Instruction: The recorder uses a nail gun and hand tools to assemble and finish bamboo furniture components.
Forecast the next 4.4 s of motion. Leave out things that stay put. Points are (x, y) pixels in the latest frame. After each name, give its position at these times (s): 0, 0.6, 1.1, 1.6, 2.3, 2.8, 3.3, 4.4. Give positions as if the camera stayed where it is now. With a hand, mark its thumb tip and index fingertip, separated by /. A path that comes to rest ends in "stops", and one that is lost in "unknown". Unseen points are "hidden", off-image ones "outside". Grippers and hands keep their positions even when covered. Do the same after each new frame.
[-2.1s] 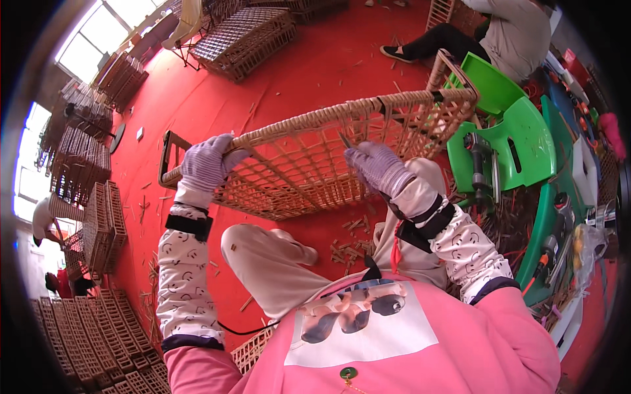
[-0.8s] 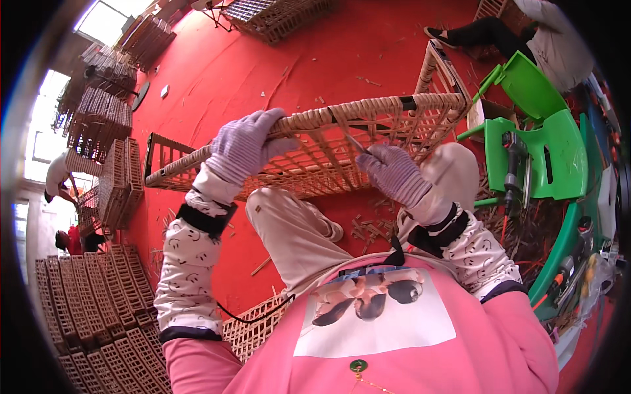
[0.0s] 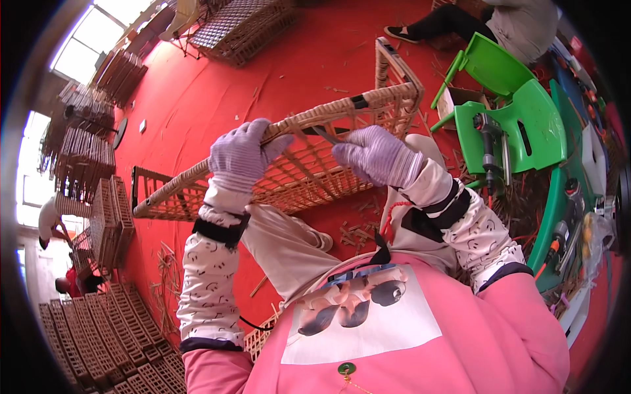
woven wicker furniture frame: (291, 167) (310, 157) (357, 150) (359, 154) (362, 153) (348, 154) (352, 159) (371, 152)
metal weaving pick with red cord: (337, 144) (373, 135) (435, 129) (427, 97) (442, 118) (401, 138) hidden (432, 120)
left hand: (289, 141)/(266, 131) (326, 123)/(304, 116) (376, 113)/(369, 86) (375, 118)/(375, 87) (376, 114)/(376, 80) (379, 118)/(382, 86) (384, 120)/(382, 89) (406, 115)/(390, 91)
right hand: (337, 151)/(345, 166) (375, 135)/(373, 151) (415, 82)/(407, 97) (412, 83)/(408, 99) (424, 104)/(414, 102) (405, 130)/(392, 151) (414, 118)/(421, 139) (421, 94)/(415, 101)

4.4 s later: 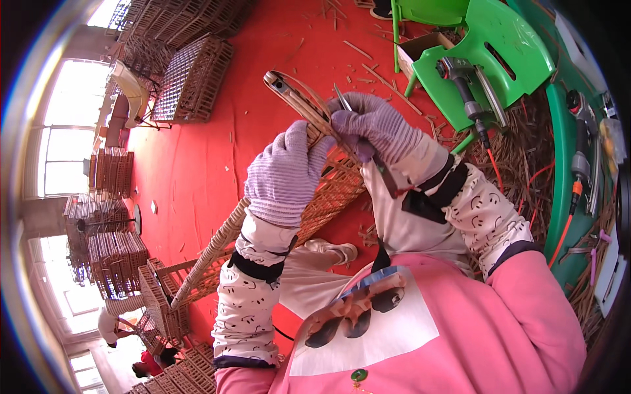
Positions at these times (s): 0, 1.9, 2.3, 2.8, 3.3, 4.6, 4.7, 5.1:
woven wicker furniture frame: (308, 207) (261, 243) (271, 233) (258, 237) (267, 218) (248, 194) (249, 198) (257, 198)
metal weaving pick with red cord: (360, 133) hidden hidden hidden hidden (257, 257) (257, 254) (261, 260)
left hand: (329, 143)/(301, 127) (174, 283)/(175, 284) (190, 197)/(176, 207) (193, 181)/(191, 177) (208, 268)/(232, 243) (226, 274)/(242, 271) (229, 280)/(245, 276) (242, 287)/(254, 286)
right hand: (330, 114)/(333, 120) (387, 136)/(388, 132) (345, 271)/(338, 254) (331, 248)/(320, 230) (317, 317)/(301, 295) (247, 278)/(253, 278) (249, 285)/(257, 282) (261, 289)/(272, 283)

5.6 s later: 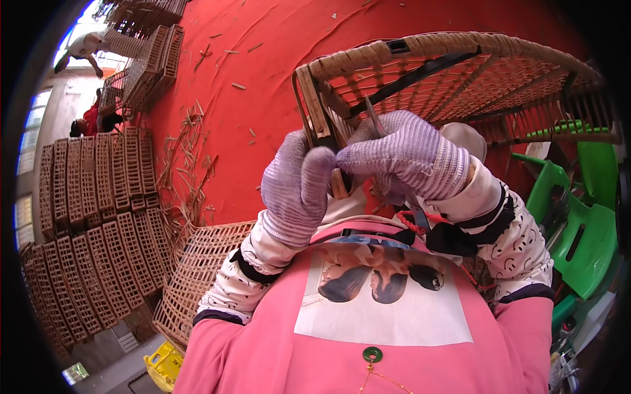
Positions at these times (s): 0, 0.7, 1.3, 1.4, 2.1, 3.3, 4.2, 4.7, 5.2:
woven wicker furniture frame: (444, 89) (427, 83) (401, 75) (399, 74) (407, 66) (442, 71) (411, 72) (418, 82) (415, 92)
metal weaving pick with red cord: (386, 148) (383, 153) (395, 135) (396, 133) (394, 140) (368, 96) (300, 94) (365, 162) (349, 157)
left hand: (318, 146)/(320, 140) (374, 180)/(306, 95) (380, 184)/(353, 139) (381, 181)/(352, 138) (369, 210)/(359, 157) (357, 158)/(310, 102) (282, 135)/(277, 121) (274, 134)/(251, 118) (275, 150)/(253, 130)
right hand: (339, 160)/(346, 163) (351, 147)/(341, 147) (363, 156)/(346, 135) (364, 153)/(348, 133) (367, 178)/(351, 160) (329, 113)/(331, 115) (267, 120)/(276, 113) (332, 99)/(331, 131) (343, 132)/(341, 150)

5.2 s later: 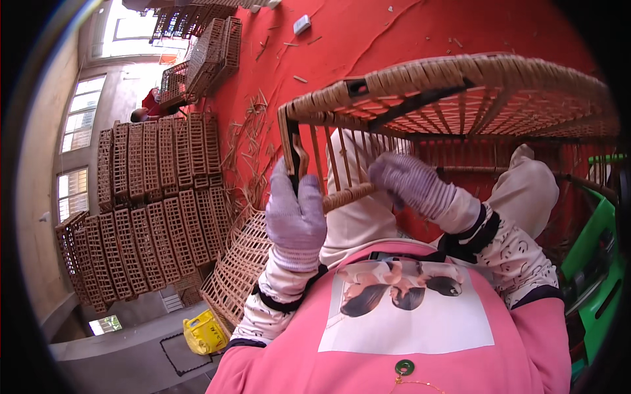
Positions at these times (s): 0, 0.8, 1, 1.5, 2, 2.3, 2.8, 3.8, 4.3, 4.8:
woven wicker furniture frame: (454, 118) (440, 123) (437, 122) (435, 120) (435, 123) (437, 127) (437, 126) (430, 121) (428, 121) (509, 120)
metal weaving pick with red cord: (380, 184) (343, 180) (340, 182) (342, 174) (346, 168) (322, 153) (348, 172) (340, 172) stops
left hand: (305, 177)/(287, 155) (306, 192)/(286, 169) (305, 191)/(284, 169) (308, 192)/(285, 171) (311, 195)/(288, 172) (313, 197)/(291, 173) (313, 196)/(291, 172) (308, 193)/(289, 164) (308, 195)/(287, 171) (318, 193)/(299, 166)
right hand: (376, 157)/(375, 174) (343, 190)/(354, 201) (334, 192)/(344, 205) (344, 184)/(349, 192) (351, 180)/(356, 179) (324, 168)/(322, 160) (349, 181)/(355, 183) (341, 181)/(345, 185) (337, 179)/(345, 184) (340, 175)/(331, 167)

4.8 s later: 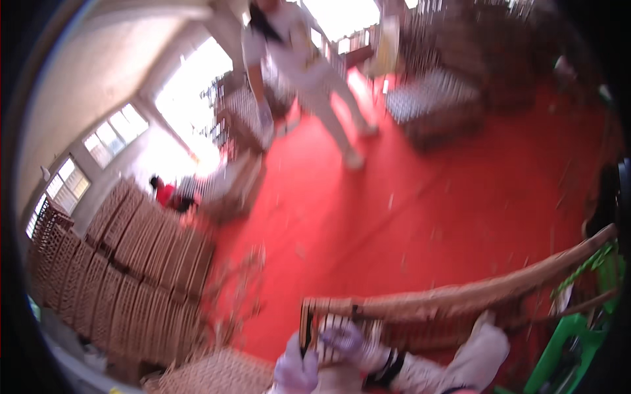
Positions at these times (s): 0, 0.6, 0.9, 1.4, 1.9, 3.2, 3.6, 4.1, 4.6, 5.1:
woven wicker furniture frame: (454, 313) (438, 319) (418, 324) (411, 323) (416, 326) (415, 327) (420, 343) (367, 345) (379, 350) (385, 357)
metal weaving pick with red cord: (329, 339) (329, 324) (325, 335) (333, 330) (340, 326) (337, 326) (357, 330) (360, 317) (307, 262) (306, 255)
left hand: (314, 352)/(306, 332) (314, 345)/(304, 327) (312, 348)/(301, 331) (317, 347)/(304, 328) (319, 347)/(306, 328) (320, 350)/(309, 330) (324, 352)/(307, 328) (329, 351)/(311, 330) (333, 351)/(319, 328) (333, 351)/(322, 333)
right hand: (327, 343)/(321, 336) (321, 326)/(329, 331) (317, 333)/(322, 348) (323, 332)/(325, 344) (333, 331)/(342, 342) (332, 332)/(341, 338) (352, 338)/(369, 333) (350, 321)/(339, 308) (312, 312)/(313, 303) (319, 307)/(320, 303)

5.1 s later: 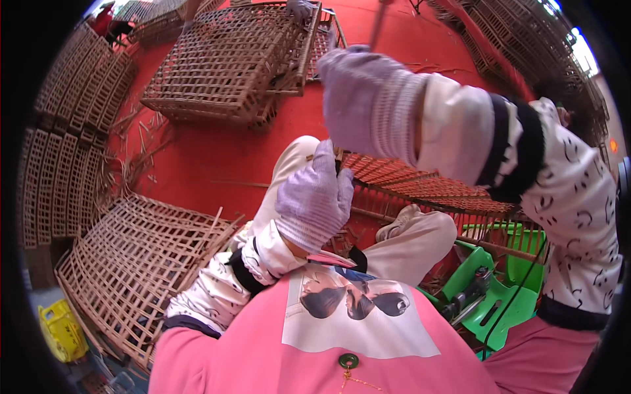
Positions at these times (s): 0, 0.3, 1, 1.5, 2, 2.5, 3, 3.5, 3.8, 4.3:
woven wicker furniture frame: (424, 185) (426, 173) (416, 176) (437, 181) (420, 172) (408, 157) (430, 166) (407, 155) (417, 170) (428, 172)
metal weaving pick with red cord: (373, 41) (322, 28) (383, 125) (351, 144) (345, 146) (468, 194) outside hidden hidden hidden
gray pneumatic nail gun: (471, 294) (471, 294) (471, 294) (471, 294) (471, 294) (471, 294) (471, 294) (471, 294) (469, 286) (508, 281)
left hand: (347, 172)/(332, 146) (333, 174)/(320, 144) (338, 168)/(320, 139) (324, 166)/(314, 147) (320, 151)/(294, 159) (265, 144)/(273, 136) (301, 104)/(289, 113) (259, 125)/(271, 109) (306, 133)/(283, 135) (330, 131)/(303, 131)
right hand: (350, 108)/(354, 103) (352, 112)/(355, 101) (380, 133)/(392, 116) (333, 149)/(339, 131) (326, 141)/(336, 133) (460, 185)/(449, 187) outside (485, 303)/(493, 306) (464, 284)/(469, 292) (487, 306)/(491, 298)

